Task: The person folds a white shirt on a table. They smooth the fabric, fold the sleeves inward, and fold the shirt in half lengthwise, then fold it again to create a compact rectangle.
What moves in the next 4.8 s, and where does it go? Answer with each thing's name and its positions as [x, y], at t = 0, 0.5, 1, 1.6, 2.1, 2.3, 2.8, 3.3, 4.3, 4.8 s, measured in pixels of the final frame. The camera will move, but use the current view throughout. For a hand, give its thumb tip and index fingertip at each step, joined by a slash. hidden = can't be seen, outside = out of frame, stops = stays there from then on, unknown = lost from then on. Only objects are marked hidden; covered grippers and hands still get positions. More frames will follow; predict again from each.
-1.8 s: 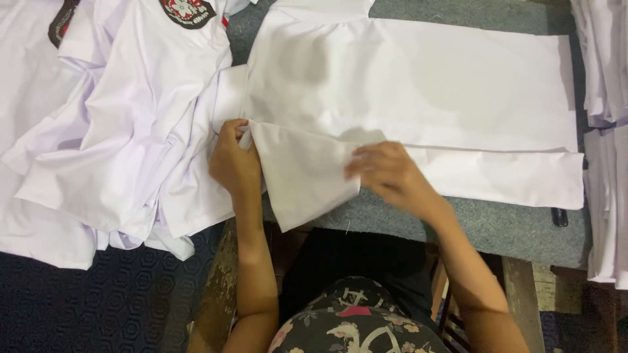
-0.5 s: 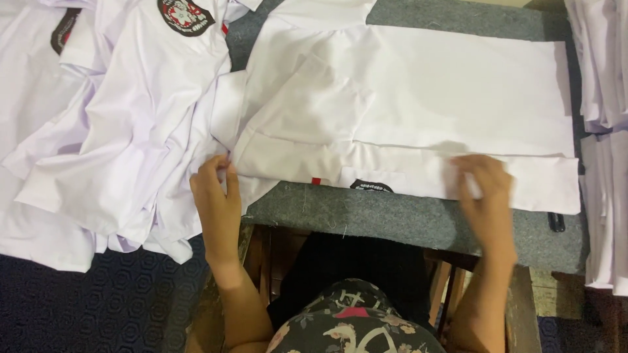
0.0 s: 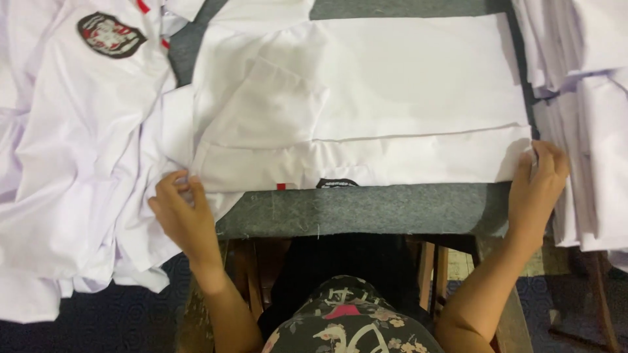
left hand: [194, 178]/[183, 174] [196, 178]/[189, 176] [212, 181]/[213, 170] [333, 171]/[332, 140] [334, 172]/[333, 141] [335, 173]/[333, 141] [334, 172]/[332, 141] [334, 172]/[332, 142] [335, 173]/[334, 142] [317, 175]/[323, 146]
right hand: [526, 159]/[530, 144] [522, 143]/[535, 138] [524, 136]/[534, 124] [348, 194]/[343, 163] [467, 149]/[477, 129] [497, 144]/[520, 121] [444, 185]/[452, 167] [497, 171]/[516, 155] [465, 143]/[471, 124] [485, 138]/[512, 125]

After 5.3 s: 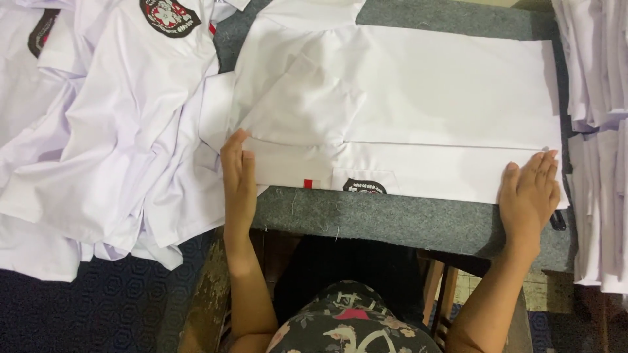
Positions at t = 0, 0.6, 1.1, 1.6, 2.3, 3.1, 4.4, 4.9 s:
left hand: [250, 155]/[243, 132] [302, 152]/[271, 124] [299, 154]/[267, 124] [268, 151]/[271, 132] [238, 148]/[232, 132] [278, 139]/[285, 116] [313, 146]/[287, 109] [323, 155]/[286, 110]
right hand: [516, 164]/[543, 153] [295, 160]/[283, 136] [341, 65]/[340, 48] [322, 89]/[336, 79] [301, 161]/[293, 155] [297, 179]/[291, 174] [494, 132]/[504, 110] [426, 149]/[433, 119]

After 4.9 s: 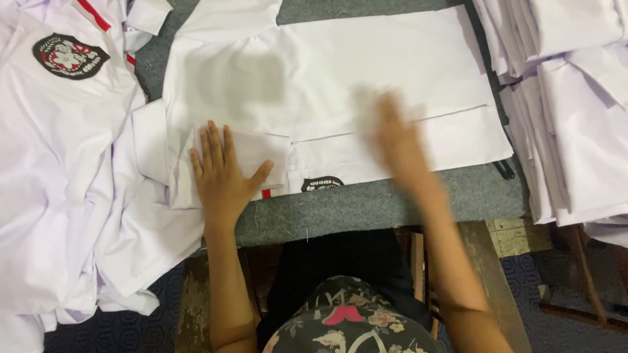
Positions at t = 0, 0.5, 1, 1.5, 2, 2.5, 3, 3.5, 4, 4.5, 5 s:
white short-sleeved shirt with badge: [332, 106] [329, 108] [328, 109] [328, 108] [328, 109] [329, 108] [339, 110] [342, 129] stops
left hand: [273, 165]/[226, 129] [271, 166]/[225, 129] [270, 166]/[227, 130] [214, 160]/[203, 134] [151, 223]/[163, 217] [180, 207]/[170, 204] [161, 206]/[158, 208] [169, 222]/[168, 224] [261, 183]/[261, 173] [289, 180]/[264, 149] [291, 179]/[264, 148]
right hand: [369, 136]/[370, 106] [329, 174]/[322, 140] [425, 132]/[425, 110] [481, 121]/[486, 96] [497, 152]/[495, 143] [484, 159]/[477, 169] [504, 165]/[508, 174] [495, 192]/[499, 200] [377, 203]/[367, 190] [395, 197]/[375, 215] [324, 151]/[321, 145]

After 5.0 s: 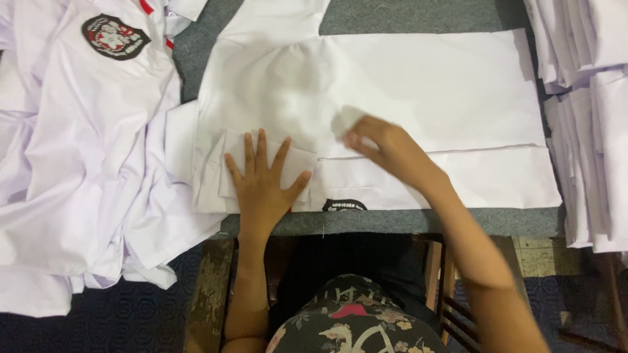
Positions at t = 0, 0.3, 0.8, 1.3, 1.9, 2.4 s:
left hand: [312, 173]/[288, 140] [310, 172]/[289, 139] [274, 90]/[267, 74] [237, 30]/[235, 38] [212, 42]/[201, 24] [208, 38]/[197, 44]
right hand: [348, 148]/[346, 142] [321, 114]/[320, 104] [378, 29]/[376, 38] [473, 16]/[463, 14] [512, 31]/[511, 31] [500, 60]/[517, 47]

